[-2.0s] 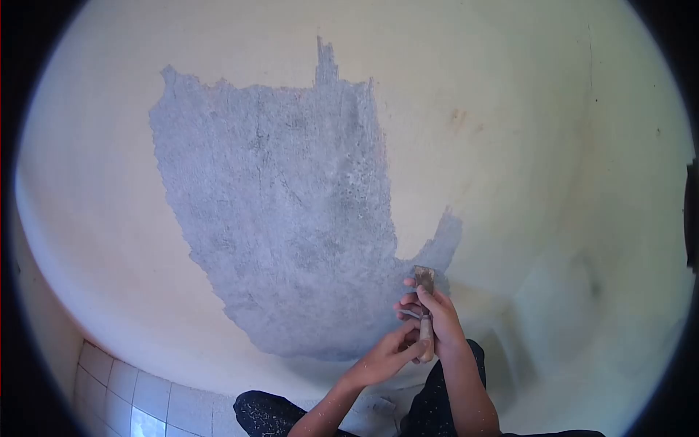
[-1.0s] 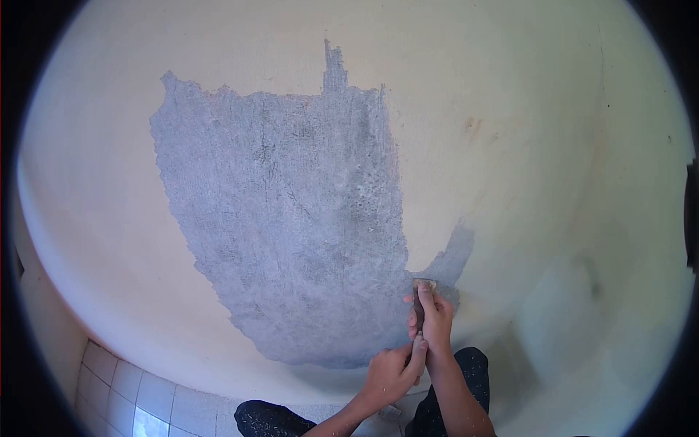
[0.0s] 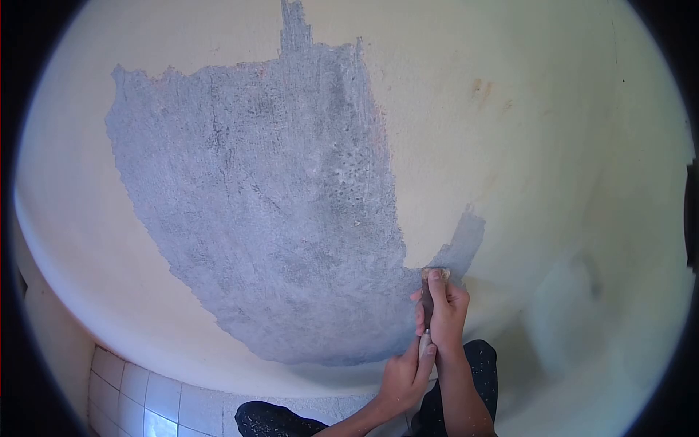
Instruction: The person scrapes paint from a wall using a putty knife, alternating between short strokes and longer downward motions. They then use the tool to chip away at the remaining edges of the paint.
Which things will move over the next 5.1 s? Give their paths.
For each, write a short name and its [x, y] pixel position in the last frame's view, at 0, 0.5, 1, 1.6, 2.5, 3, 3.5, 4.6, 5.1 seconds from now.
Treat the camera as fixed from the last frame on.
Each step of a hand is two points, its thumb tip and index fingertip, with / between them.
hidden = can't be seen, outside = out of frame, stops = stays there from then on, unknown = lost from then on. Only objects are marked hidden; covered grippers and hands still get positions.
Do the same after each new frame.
putty knife with wooden handle: [428, 320] [427, 317] [427, 311] [412, 329] [427, 318] [437, 313] [435, 310] [434, 316] [436, 305]
left hand: [433, 347]/[427, 345] [432, 343]/[426, 341] [429, 341]/[424, 341] [414, 347]/[415, 363] [430, 335]/[438, 351] [432, 334]/[441, 352] [431, 331]/[440, 349] [431, 335]/[439, 354] [433, 328]/[442, 347]
right hand: [435, 270]/[416, 298] [437, 267]/[418, 296] [439, 260]/[418, 290] [426, 281]/[403, 296] unknown

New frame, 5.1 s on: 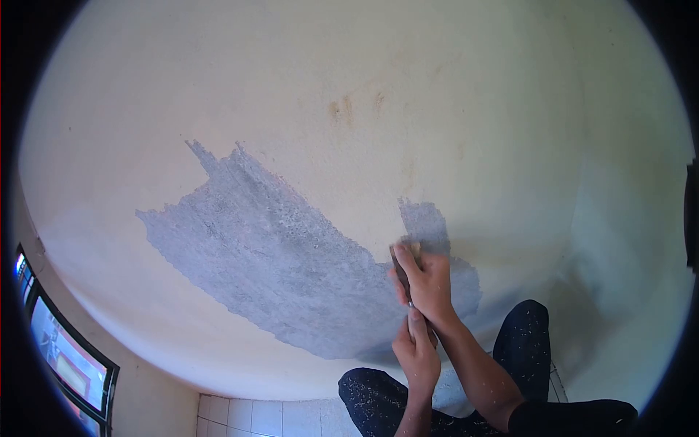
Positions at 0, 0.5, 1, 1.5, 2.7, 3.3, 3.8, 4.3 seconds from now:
putty knife with wooden handle: [407, 291] [408, 292] [413, 308] [412, 301] [408, 304] [404, 301] [406, 310] [399, 349]
left hand: [413, 311]/[431, 325] [415, 313]/[434, 327] [419, 322]/[437, 335] [418, 318]/[432, 327] [415, 322]/[432, 333] [410, 317]/[428, 324] [410, 328]/[426, 339] [400, 360]/[395, 350]
right hand: [400, 246]/[395, 277] [399, 250]/[396, 278] [402, 262]/[401, 289] [396, 257]/[398, 285] [391, 262]/[392, 289] [385, 258]/[389, 284] [391, 277]/[389, 293] [431, 356]/[425, 356]

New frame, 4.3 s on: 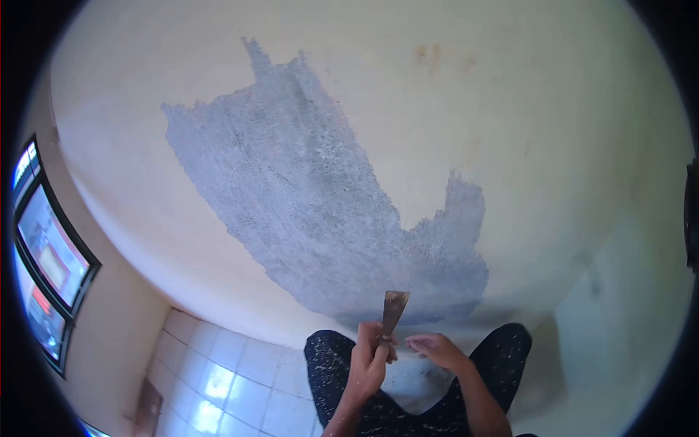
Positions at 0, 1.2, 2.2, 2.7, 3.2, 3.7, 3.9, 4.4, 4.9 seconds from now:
putty knife with wooden handle: [389, 327] [407, 287] [405, 277] [406, 276] [411, 279] [416, 265] [415, 280] stops
left hand: [386, 338]/[385, 326] [413, 292]/[407, 264] [403, 283]/[403, 250] [404, 285]/[407, 252] [409, 283]/[413, 248] [411, 278]/[413, 243] [413, 282]/[415, 247] stops
right hand: [412, 344]/[406, 341] [428, 261]/[405, 259] [417, 242]/[389, 255] [420, 241]/[393, 254] [421, 243]/[399, 256] [429, 228]/[406, 244] [425, 240]/[403, 255] stops

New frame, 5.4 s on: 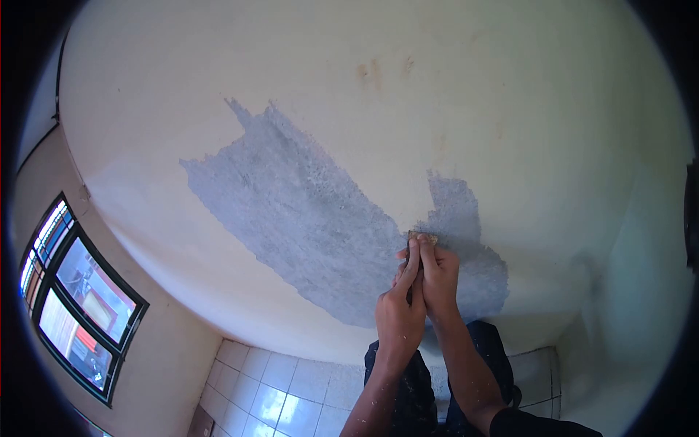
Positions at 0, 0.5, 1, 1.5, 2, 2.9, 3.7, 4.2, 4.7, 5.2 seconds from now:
putty knife with wooden handle: [416, 276] [411, 279] [407, 279] [409, 279] [406, 277] [402, 274] [403, 305] [416, 348] [422, 356] [429, 357]
left hand: [416, 281]/[414, 248] [412, 278]/[409, 247] [406, 285]/[403, 255] [406, 288]/[405, 255] [404, 286]/[402, 254] [399, 283]/[399, 251] [406, 311]/[403, 284] [418, 349]/[415, 326] [416, 347]/[423, 356] [418, 349]/[435, 346]
right hand: [423, 237]/[405, 254] [420, 240]/[399, 258] [415, 245]/[386, 255] [416, 241]/[389, 257] [412, 239]/[388, 257] [412, 230]/[387, 249] [411, 273]/[388, 290] [427, 339]/[416, 337] [430, 361]/[430, 348] [446, 360]/[446, 347]

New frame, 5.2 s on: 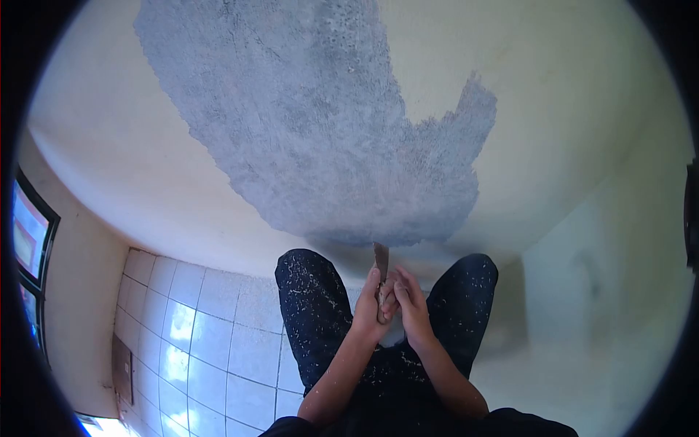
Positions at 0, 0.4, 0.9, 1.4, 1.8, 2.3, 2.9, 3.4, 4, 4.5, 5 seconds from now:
putty knife with wooden handle: [382, 279] [393, 235] [389, 172] [387, 166] [390, 164] [390, 170] [394, 169] [392, 169] [387, 175] [408, 184] [415, 184]
left hand: [374, 268]/[393, 267] [400, 239]/[388, 193] [394, 176]/[401, 130] [386, 177]/[395, 139] [392, 173]/[399, 138] [396, 177]/[397, 138] [404, 174]/[405, 137] [398, 174]/[399, 136] [394, 178]/[392, 140] [403, 191]/[406, 154] [406, 194]/[410, 157]
right hand: [401, 284]/[397, 270] [417, 224]/[398, 213] [415, 142]/[376, 138] [412, 141]/[375, 135] [415, 138]/[383, 137] [410, 141]/[382, 145] [416, 139]/[384, 140] [416, 133]/[384, 140] [409, 141]/[374, 138] [428, 141]/[394, 145] [429, 137]/[399, 147]

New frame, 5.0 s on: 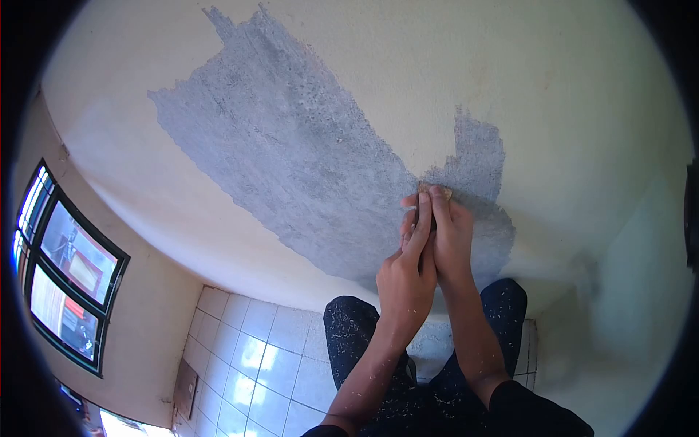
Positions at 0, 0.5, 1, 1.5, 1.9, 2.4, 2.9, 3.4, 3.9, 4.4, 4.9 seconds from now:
putty knife with wooden handle: [428, 237] [429, 237] [427, 236] [423, 235] [425, 233] [435, 252] [442, 241] [424, 236] [406, 240] [391, 240] [383, 246]
left hand: [422, 247]/[422, 209] [420, 246]/[423, 204] [423, 246]/[424, 206] [422, 243]/[421, 204] [424, 241]/[423, 201] [440, 263]/[416, 219] [435, 276]/[422, 237] [383, 281]/[385, 252] [400, 288]/[387, 247] [378, 282]/[370, 246] [368, 282]/[361, 248]
right hand: [436, 186]/[406, 202] [436, 187]/[406, 205] [437, 186]/[408, 202] [433, 183]/[405, 199] [437, 185]/[407, 201] [441, 206]/[414, 217] [439, 215]/[419, 224] [426, 205]/[409, 224] [414, 203]/[395, 210] [415, 190]/[383, 187] [409, 193]/[377, 190]

